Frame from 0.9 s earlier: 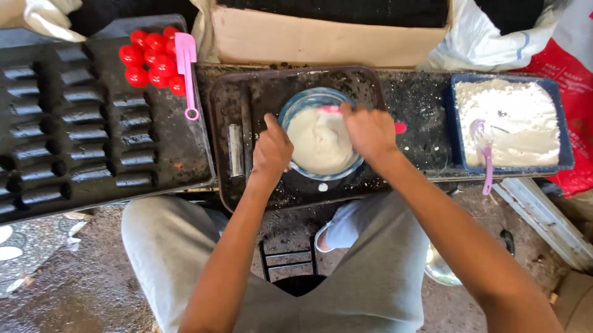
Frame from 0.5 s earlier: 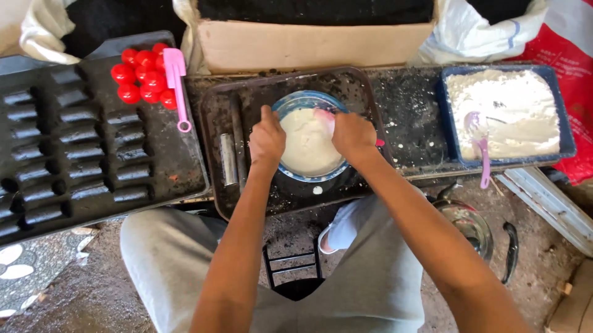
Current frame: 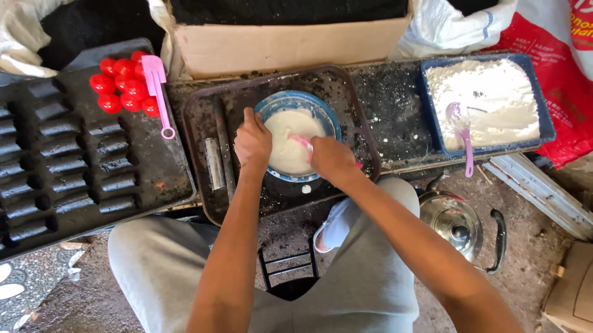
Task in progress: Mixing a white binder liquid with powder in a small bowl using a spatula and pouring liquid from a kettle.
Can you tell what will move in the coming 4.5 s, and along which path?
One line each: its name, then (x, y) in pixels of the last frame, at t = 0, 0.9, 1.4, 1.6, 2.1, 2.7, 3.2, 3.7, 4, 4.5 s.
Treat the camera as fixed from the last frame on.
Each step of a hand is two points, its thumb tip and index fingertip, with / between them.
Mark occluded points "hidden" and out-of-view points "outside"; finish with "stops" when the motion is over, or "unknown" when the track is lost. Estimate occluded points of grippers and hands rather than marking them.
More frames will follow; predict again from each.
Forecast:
pink-red mixing spatula: (317, 149) (328, 124) (317, 154) (307, 157) (328, 119) (303, 147) (326, 141) (319, 127) (306, 148) (323, 149)
right hand: (316, 155)/(315, 154) (329, 130)/(330, 132) (314, 163)/(314, 159) (309, 163)/(309, 165) (326, 121)/(326, 120) (298, 154)/(297, 157) (335, 147)/(322, 142) (316, 133)/(315, 131) (305, 154)/(301, 150) (327, 153)/(318, 153)

